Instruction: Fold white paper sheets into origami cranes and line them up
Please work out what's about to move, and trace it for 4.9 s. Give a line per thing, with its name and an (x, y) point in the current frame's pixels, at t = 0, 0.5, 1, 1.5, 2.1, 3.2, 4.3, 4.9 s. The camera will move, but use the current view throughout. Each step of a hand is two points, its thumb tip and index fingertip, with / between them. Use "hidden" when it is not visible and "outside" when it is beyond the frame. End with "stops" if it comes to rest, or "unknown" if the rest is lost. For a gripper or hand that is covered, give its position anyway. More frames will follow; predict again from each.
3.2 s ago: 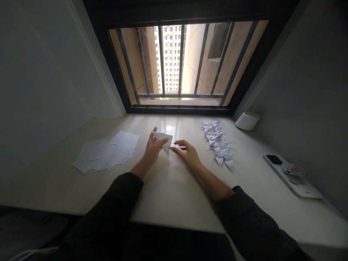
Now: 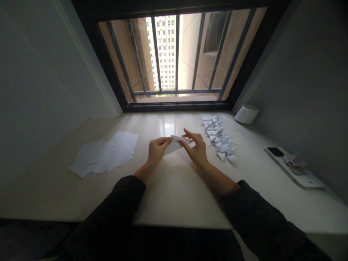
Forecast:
folded white paper sheet: (176, 144) (179, 140) (173, 140) (164, 135) (173, 139) (178, 138) (175, 138) (176, 142)
left hand: (173, 139)/(173, 138) (173, 138)/(173, 138) (167, 137)/(168, 141) (159, 133)/(159, 138) (167, 137)/(166, 144) (178, 143)/(178, 148) (173, 143)/(167, 150) (173, 144)/(167, 149)
right hand: (180, 141)/(183, 131) (175, 141)/(175, 143) (173, 142)/(174, 148) (177, 142)/(178, 147) (175, 144)/(176, 150) (189, 133)/(189, 139) (190, 135)/(189, 141) (179, 146)/(180, 146)

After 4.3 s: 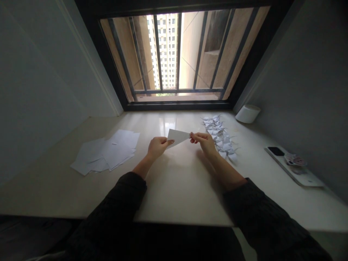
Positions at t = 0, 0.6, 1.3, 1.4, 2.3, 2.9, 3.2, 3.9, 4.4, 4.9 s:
folded white paper sheet: (176, 136) (177, 140) (179, 134) (178, 135) (178, 135) (182, 132) (182, 132) (178, 136) (176, 138) (180, 142)
left hand: (175, 141)/(168, 148) (174, 143)/(168, 147) (176, 141)/(176, 141) (177, 142)/(177, 143) (166, 133)/(166, 134) (169, 134)/(170, 139) (168, 133)/(170, 136) (170, 136)/(170, 129) (173, 138)/(172, 134) (175, 141)/(175, 143)
right hand: (191, 133)/(191, 140) (180, 144)/(182, 145) (180, 141)/(180, 145) (179, 141)/(179, 145) (179, 142)/(180, 147) (187, 136)/(186, 140) (187, 137)/(186, 140) (182, 140)/(182, 145) (181, 140)/(180, 146) (182, 141)/(182, 133)

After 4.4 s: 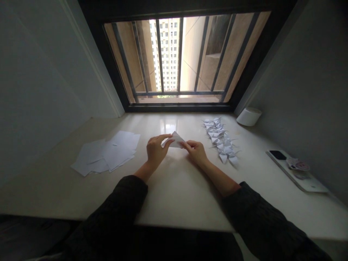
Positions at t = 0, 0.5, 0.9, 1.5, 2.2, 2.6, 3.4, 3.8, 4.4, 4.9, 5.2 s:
folded white paper sheet: (176, 141) (180, 145) (183, 142) (181, 138) (178, 134) (179, 135) (179, 131) (177, 134) (173, 134) (173, 136) (176, 137)
left hand: (173, 140)/(172, 136) (175, 144)/(175, 145) (175, 144)/(177, 145) (168, 139)/(169, 138) (165, 135)/(165, 137) (167, 135)/(167, 138) (167, 136)/(166, 136) (170, 136)/(166, 138) (168, 135)/(164, 134) (167, 135)/(164, 135) (170, 137)/(167, 137)
right hand: (181, 143)/(181, 148) (182, 143)/(183, 136) (187, 140)/(188, 135) (192, 137)/(190, 134) (191, 137)/(189, 138) (192, 135)/(192, 137) (191, 135)/(192, 139) (187, 138)/(190, 140) (184, 140)/(186, 141) (184, 140)/(185, 141) (183, 142)/(185, 135)

